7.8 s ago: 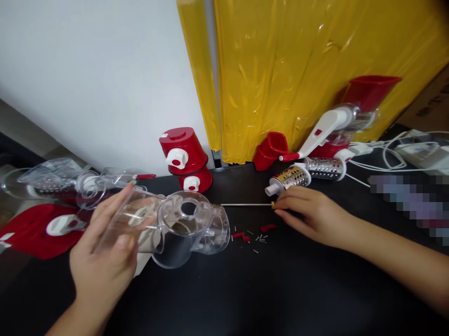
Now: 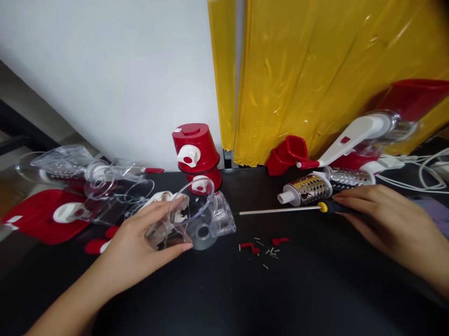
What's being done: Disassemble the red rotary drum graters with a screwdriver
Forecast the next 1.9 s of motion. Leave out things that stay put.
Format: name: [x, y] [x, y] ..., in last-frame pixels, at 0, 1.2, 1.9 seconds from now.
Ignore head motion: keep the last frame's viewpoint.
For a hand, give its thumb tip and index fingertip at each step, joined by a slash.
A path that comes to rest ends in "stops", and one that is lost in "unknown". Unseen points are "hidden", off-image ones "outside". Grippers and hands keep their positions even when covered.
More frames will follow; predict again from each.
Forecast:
clear plastic grater housing: [194, 222] [200, 220] [203, 224]
left hand: [186, 241]/[184, 200] [192, 245]/[192, 201] [196, 248]/[195, 205]
right hand: [341, 212]/[336, 205] [342, 220]/[345, 208] [353, 196]/[333, 200]

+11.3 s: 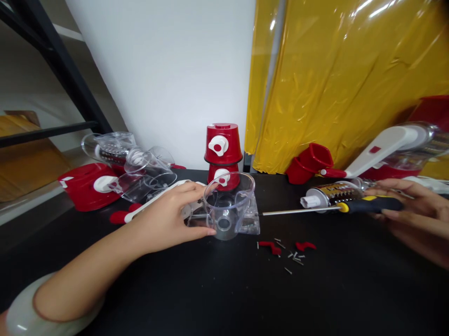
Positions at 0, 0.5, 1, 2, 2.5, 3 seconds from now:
clear plastic grater housing: [224, 207] [224, 207] [214, 199] [228, 185] [210, 177] [186, 171]
black and yellow screwdriver: [344, 207] [343, 208] [342, 208] [328, 211] [326, 220] [328, 224]
left hand: [213, 232]/[218, 192] [213, 232]/[219, 188] [209, 200]/[194, 155] [235, 175]/[206, 119] [208, 159]/[184, 123] [159, 153]/[173, 156]

